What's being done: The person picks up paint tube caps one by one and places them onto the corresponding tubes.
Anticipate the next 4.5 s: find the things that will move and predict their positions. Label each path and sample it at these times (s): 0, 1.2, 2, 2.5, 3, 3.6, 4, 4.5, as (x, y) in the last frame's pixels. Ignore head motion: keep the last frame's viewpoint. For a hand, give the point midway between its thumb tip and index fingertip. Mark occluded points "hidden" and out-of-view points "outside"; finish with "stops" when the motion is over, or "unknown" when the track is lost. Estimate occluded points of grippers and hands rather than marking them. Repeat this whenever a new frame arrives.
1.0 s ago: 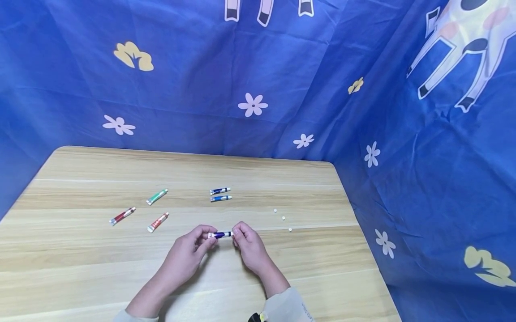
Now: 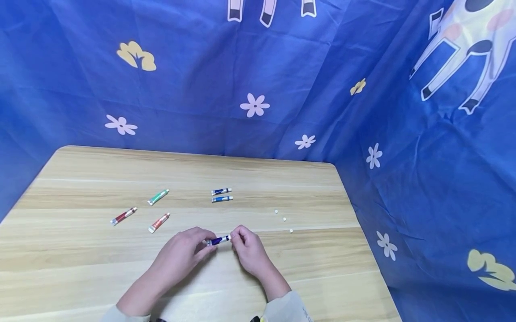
purple paint tube: (219, 240) (223, 232) (221, 224) (221, 219) (221, 214) (222, 209) stops
left hand: (201, 246) (204, 238) (203, 228) (203, 225) (202, 219) (204, 213) (204, 210) (203, 209)
right hand: (216, 239) (222, 239) (245, 228) (270, 217) (280, 218) (279, 224) (279, 228) (278, 228)

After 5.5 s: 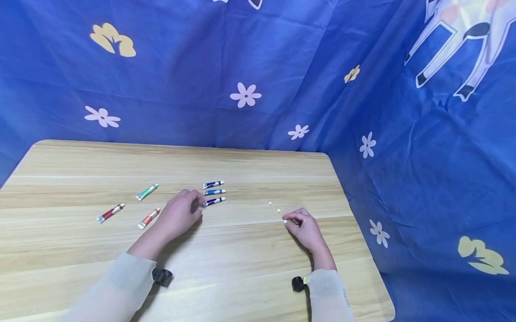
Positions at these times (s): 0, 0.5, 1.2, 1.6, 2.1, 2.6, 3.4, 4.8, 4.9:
small white cap: (285, 221) (285, 222) (288, 220) (288, 219) (290, 217) (294, 215) (296, 213) stops
left hand: (187, 208) (183, 214) (169, 219) (146, 215) (131, 217) (133, 221) (129, 222) (136, 222) (137, 222)
right hand: (270, 223) (270, 224) (273, 221) (273, 220) (276, 218) (279, 216) (281, 214) (281, 210) (280, 209)

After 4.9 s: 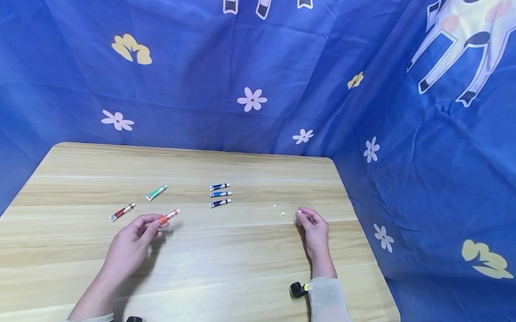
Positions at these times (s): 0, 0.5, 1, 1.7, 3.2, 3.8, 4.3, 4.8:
orange paint tube: (167, 217) (180, 217) (193, 225) (204, 229) (221, 235) stops
small white cap: (299, 212) (293, 212) (282, 214) (265, 218) (233, 232) stops
left hand: (147, 220) (162, 222) (173, 230) (183, 234) (200, 239) stops
right hand: (285, 211) (279, 213) (268, 214) (251, 218) (219, 233) (217, 234) (217, 235) (221, 233)

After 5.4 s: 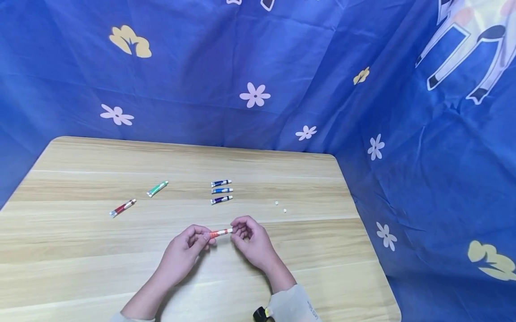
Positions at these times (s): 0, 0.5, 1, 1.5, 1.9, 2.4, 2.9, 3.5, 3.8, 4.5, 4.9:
orange paint tube: (219, 233) (220, 234) (221, 234) (223, 235) (223, 236) (220, 238) (220, 238) (221, 232) (224, 228) (223, 220) (222, 215)
small white cap: (231, 230) (230, 231) (232, 232) (233, 234) (233, 235) (231, 236) (232, 235) (232, 231) (234, 227) (232, 219) (231, 214)
left hand: (197, 236) (197, 236) (200, 236) (202, 237) (203, 238) (200, 238) (203, 242) (203, 234) (205, 231) (204, 224) (203, 219)
right hand: (217, 233) (216, 232) (218, 232) (219, 236) (220, 238) (217, 241) (219, 239) (219, 234) (219, 231) (236, 220) (265, 208)

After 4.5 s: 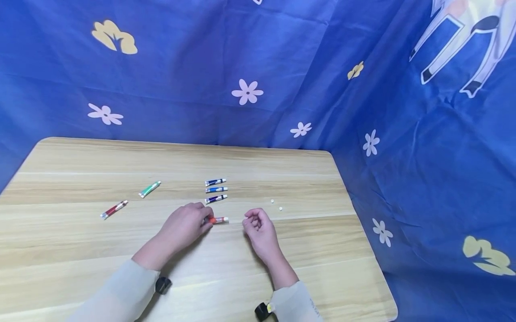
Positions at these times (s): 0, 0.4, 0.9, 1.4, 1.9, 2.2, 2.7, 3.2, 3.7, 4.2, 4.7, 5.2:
red paint tube: (114, 209) (114, 209) (114, 209) (114, 209) (114, 209) (114, 209) (114, 209) (114, 209) (113, 209) (115, 209) (113, 218) (114, 228)
small white cap: (281, 208) (281, 208) (281, 208) (281, 208) (281, 208) (280, 208) (281, 208) (283, 206) (288, 205) (296, 203) (300, 204) (305, 204)
left hand: (197, 224) (197, 219) (197, 216) (197, 215) (195, 220) (181, 221) (149, 221) (114, 211) (96, 208) (98, 209) (100, 219) (100, 230)
right hand: (230, 220) (259, 207) (272, 207) (268, 211) (267, 208) (266, 209) (266, 209) (268, 207) (274, 203) (282, 203) (285, 202) (291, 202)

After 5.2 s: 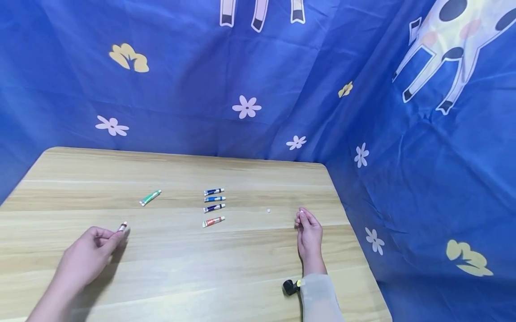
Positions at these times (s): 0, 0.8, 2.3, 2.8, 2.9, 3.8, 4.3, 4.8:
red paint tube: (119, 231) (144, 228) (194, 236) (206, 238) (208, 239) (215, 243) (216, 243) (219, 245)
small white cap: (301, 211) (298, 213) (251, 223) (230, 235) (227, 236) (225, 240) stops
left hand: (103, 235) (124, 233) (174, 239) (185, 243) (187, 243) (193, 246) stops
right hand: (287, 211) (284, 212) (236, 224) (215, 236) (213, 238) (210, 242) stops

